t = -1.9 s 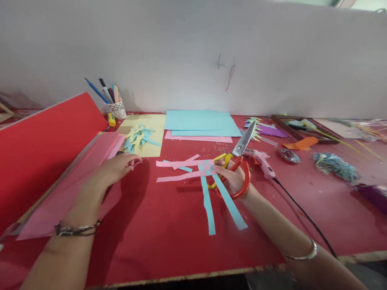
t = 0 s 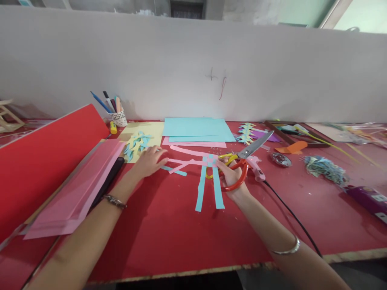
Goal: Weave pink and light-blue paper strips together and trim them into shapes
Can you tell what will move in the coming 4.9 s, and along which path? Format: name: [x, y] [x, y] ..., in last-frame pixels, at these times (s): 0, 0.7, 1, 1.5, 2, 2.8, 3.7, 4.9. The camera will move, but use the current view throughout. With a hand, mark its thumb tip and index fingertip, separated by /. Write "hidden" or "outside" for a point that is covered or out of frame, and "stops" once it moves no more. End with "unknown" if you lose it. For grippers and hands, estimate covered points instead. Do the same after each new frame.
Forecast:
scissors with red and yellow handles: [241, 157] [239, 157] [239, 157] [239, 156] [237, 156] [224, 159] [204, 176] [204, 178]
woven pink and blue paper piece: [209, 160] [207, 162] [207, 161] [207, 161] [205, 164] [194, 171] [142, 140] [150, 143]
pink paper offcut: [181, 167] [180, 168] [180, 168] [173, 156] [148, 136] [149, 134] hidden hidden
light-blue paper offcut: [175, 171] [177, 172] [177, 172] [172, 160] [152, 148] [152, 148] hidden hidden
left hand: [166, 158]/[166, 153] [171, 171]/[171, 171] [170, 171]/[169, 174] [165, 164]/[163, 166] [143, 143]/[149, 143] [190, 177]/[187, 185] [143, 149]/[136, 155] [149, 155]/[143, 156]
right hand: [214, 161]/[227, 163] [213, 161]/[224, 164] [213, 162]/[224, 164] [212, 162]/[224, 164] [211, 165]/[222, 165] [201, 174]/[211, 171] [200, 186]/[216, 184] [201, 188]/[220, 185]

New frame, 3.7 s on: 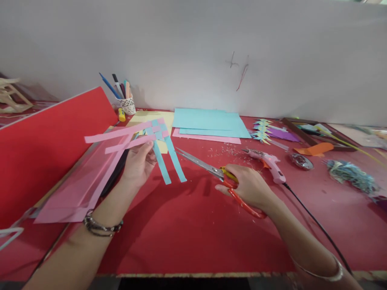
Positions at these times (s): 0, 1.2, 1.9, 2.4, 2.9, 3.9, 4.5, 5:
scissors with red and yellow handles: [220, 174] [220, 176] [217, 175] [215, 178] [215, 178] [215, 177] [218, 173] [236, 156]
woven pink and blue paper piece: [157, 130] [165, 134] [161, 131] [168, 133] [168, 133] [170, 135] [157, 132] [202, 167]
left hand: [157, 140]/[150, 146] [162, 147]/[157, 147] [161, 143]/[155, 147] [166, 147]/[162, 149] [166, 147]/[163, 149] [169, 149]/[163, 150] [158, 141]/[154, 145] [193, 179]/[195, 186]
right hand: [216, 184]/[233, 184] [217, 186]/[238, 185] [216, 193]/[225, 184] [215, 192]/[228, 187] [215, 190]/[228, 188] [214, 190]/[230, 187] [215, 185]/[233, 184] [221, 171]/[225, 177]

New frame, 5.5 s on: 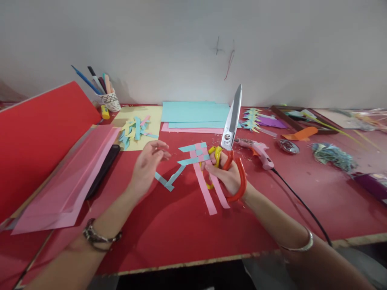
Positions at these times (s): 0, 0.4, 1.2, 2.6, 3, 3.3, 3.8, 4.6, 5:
scissors with red and yellow handles: [227, 146] [220, 151] [216, 158] [216, 161] stops
woven pink and blue paper piece: [199, 153] [193, 158] [157, 135] stops
left hand: [167, 155]/[168, 152] [193, 168]/[189, 183] [154, 146]/[155, 159] [153, 147]/[151, 160] stops
right hand: [206, 165]/[215, 165] [200, 171]/[211, 172] [211, 168]/[228, 167] [214, 175]/[228, 170] [214, 173]/[230, 170] [213, 174]/[231, 170] [213, 174]/[231, 170] [216, 176]/[229, 170] [214, 174]/[228, 171]

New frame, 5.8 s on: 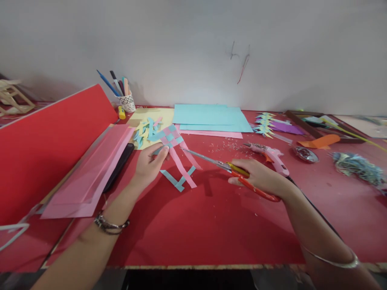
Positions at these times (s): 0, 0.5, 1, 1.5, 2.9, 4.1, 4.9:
woven pink and blue paper piece: [171, 136] [168, 135] [167, 133] [170, 135] [176, 138] [170, 136] [179, 153]
right hand: [225, 179]/[241, 177] [224, 179]/[245, 176] [223, 185]/[234, 178] [222, 188]/[234, 181] [227, 187]/[244, 182] [224, 175]/[239, 176] [223, 174]/[232, 176]

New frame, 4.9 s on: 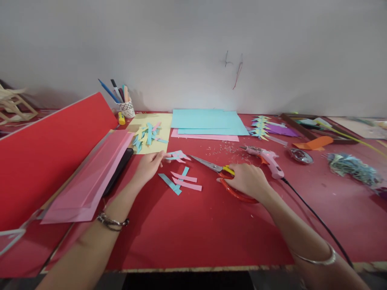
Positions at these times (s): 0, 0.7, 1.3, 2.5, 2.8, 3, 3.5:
light-blue paper offcut: [170, 184] [174, 188] [175, 190] [177, 189] [169, 191] [169, 191] [161, 187]
light-blue paper offcut: [182, 177] [185, 175] hidden hidden [162, 172] [154, 168] [172, 179]
pink paper offcut: [187, 184] [189, 185] [187, 186] [188, 189] [170, 173] [165, 166] hidden
pink paper offcut: [184, 177] [188, 179] [182, 182] [181, 186] [169, 172] [163, 168] hidden
left hand: [166, 152]/[169, 161] [166, 191]/[190, 178] [172, 184]/[177, 187] [176, 187]/[177, 190] [165, 172]/[164, 182] [160, 171]/[158, 181] [160, 188]/[161, 186]

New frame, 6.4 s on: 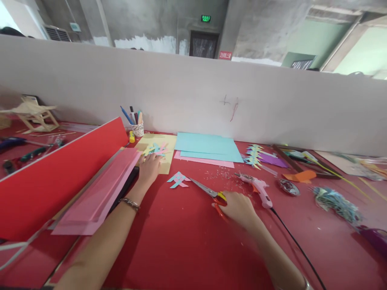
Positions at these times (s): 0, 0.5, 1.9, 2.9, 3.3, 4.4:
scissors with red and yellow handles: [215, 195] [216, 195] [205, 189] [193, 162] stops
woven pink and blue paper piece: [178, 179] [180, 181] [164, 183] [155, 176] [152, 179] [152, 179]
pink paper sheet: [99, 188] [99, 188] [99, 188] [99, 188] [105, 184] [180, 237]
left hand: [159, 162]/[163, 160] [182, 185]/[177, 181] [165, 186]/[167, 173] [153, 181]/[157, 170] [117, 182]/[116, 179] [173, 243]/[177, 248]
right hand: [217, 202]/[220, 204] [216, 202]/[221, 204] [208, 198]/[211, 198] [195, 174]/[194, 169] [201, 185]/[198, 180] [193, 245]/[194, 256]

